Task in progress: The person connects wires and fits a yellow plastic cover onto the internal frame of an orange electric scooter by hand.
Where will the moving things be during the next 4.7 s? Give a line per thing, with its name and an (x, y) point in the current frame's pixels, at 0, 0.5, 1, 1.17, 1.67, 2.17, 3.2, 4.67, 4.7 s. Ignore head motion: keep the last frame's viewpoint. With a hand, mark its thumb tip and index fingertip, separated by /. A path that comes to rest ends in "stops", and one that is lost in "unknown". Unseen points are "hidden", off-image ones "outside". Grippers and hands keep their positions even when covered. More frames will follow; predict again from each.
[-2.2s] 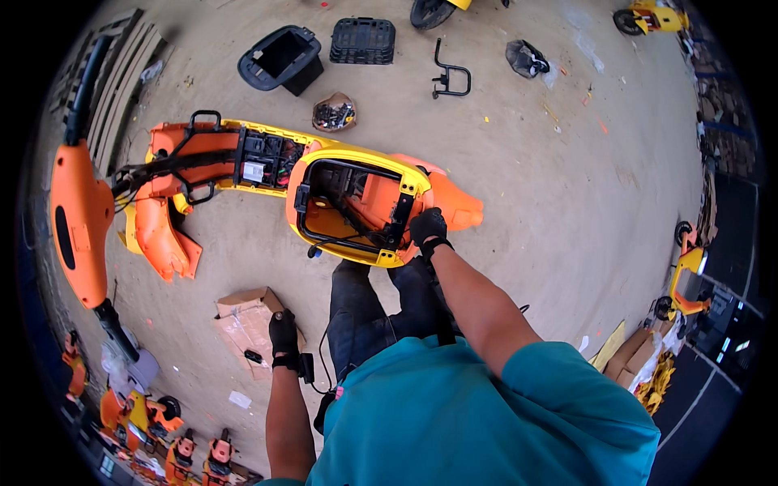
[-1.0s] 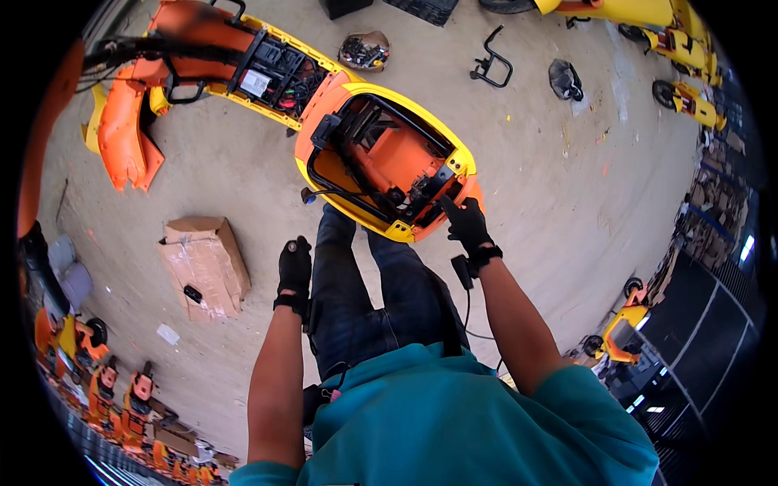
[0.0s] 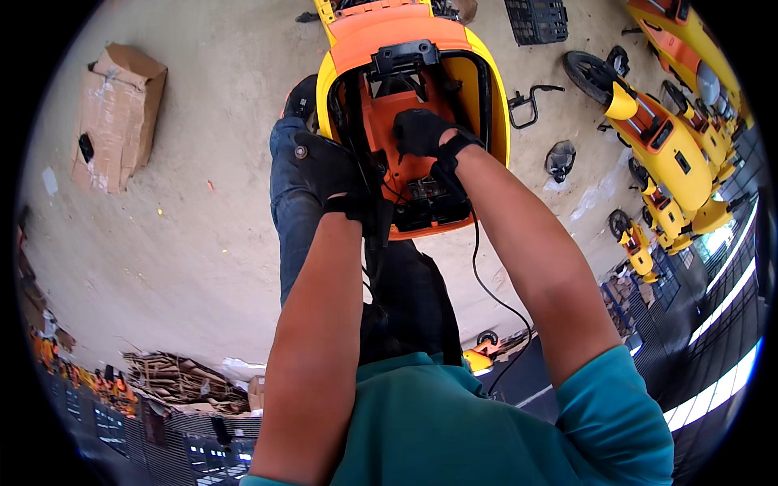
small metal-tipped hand tool: (300, 152) (297, 153) (299, 152) (300, 152) (300, 151) (299, 149) (340, 140) (314, 153) (315, 150)
left hand: (311, 133)/(321, 132) (297, 137)/(325, 141) (297, 137)/(330, 138) (297, 135)/(333, 135) (297, 135)/(334, 135) (298, 134)/(332, 134) (331, 126)/(340, 129) (316, 135)/(328, 145) (316, 133)/(328, 144)
right hand: (399, 147)/(398, 134) (394, 153)/(397, 147) (390, 158)/(398, 149) (389, 158)/(395, 150) (382, 157)/(386, 152) (382, 155)/(391, 151) (406, 146)/(409, 143) (387, 150)/(394, 146) (385, 149)/(394, 145)

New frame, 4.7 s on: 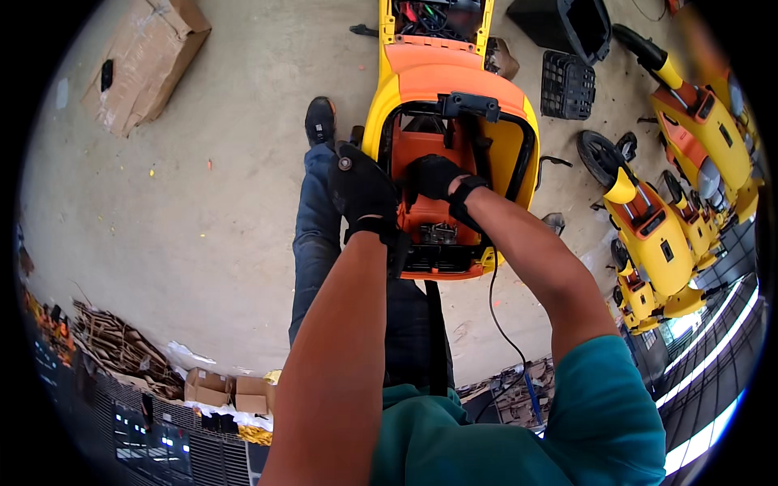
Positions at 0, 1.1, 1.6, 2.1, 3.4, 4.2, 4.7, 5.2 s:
small metal-tipped hand tool: (345, 163) (343, 163) (377, 152) (387, 148) (362, 134) stops
left hand: (354, 147)/(358, 161) (356, 146)/(361, 156) (374, 143)/(368, 149) (376, 138)/(379, 150) (351, 136)/(361, 144) (358, 133)/(363, 139) stops
right hand: (404, 184)/(412, 183) (399, 190)/(401, 185) (419, 178)/(416, 174) unknown

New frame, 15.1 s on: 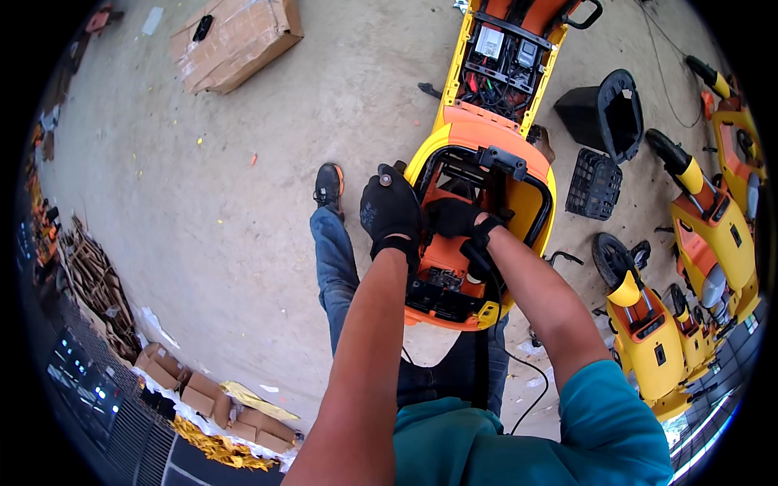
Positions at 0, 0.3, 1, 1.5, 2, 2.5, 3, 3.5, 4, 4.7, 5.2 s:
small metal-tipped hand tool: (385, 180) (387, 179) (386, 180) (386, 180) (386, 180) (386, 178) (385, 179) (384, 180) (406, 173) (410, 172) (399, 174)
right hand: (427, 228)/(427, 226) (435, 229)/(434, 224) (430, 231)/(435, 224) (438, 235)/(430, 227) (425, 228)/(426, 223) (423, 221)/(430, 221) (433, 231)/(432, 226) (425, 226)/(424, 227) (445, 227)/(443, 224) (445, 221)/(443, 217) (435, 223)/(431, 219)

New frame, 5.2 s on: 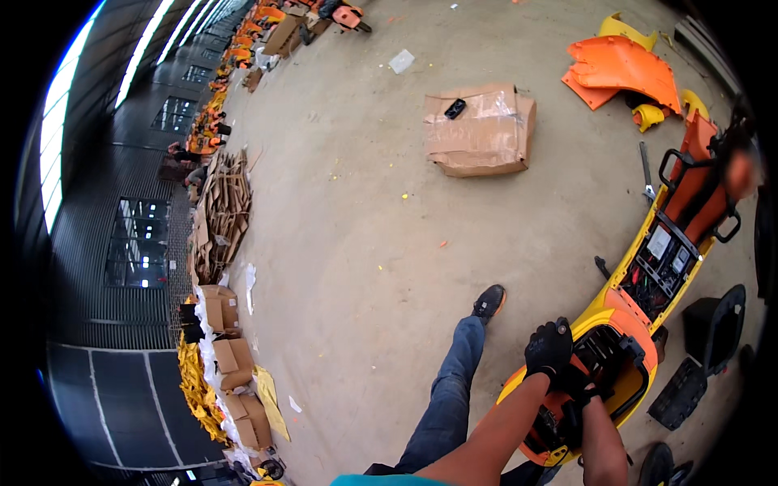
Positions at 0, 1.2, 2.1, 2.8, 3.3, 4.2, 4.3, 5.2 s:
small metal-tipped hand tool: (562, 327) (562, 330) (565, 330) (563, 324) (502, 323) (535, 479) outside outside
left hand: (563, 328)/(557, 325) (563, 328)/(555, 330) (563, 326)/(558, 329) (569, 323)/(562, 325) (497, 326)/(495, 328) outside outside outside
right hand: (556, 376)/(554, 372) (539, 387)/(543, 375) (546, 379)/(551, 371) (567, 380)/(571, 380) (580, 423)/(576, 421) outside outside outside

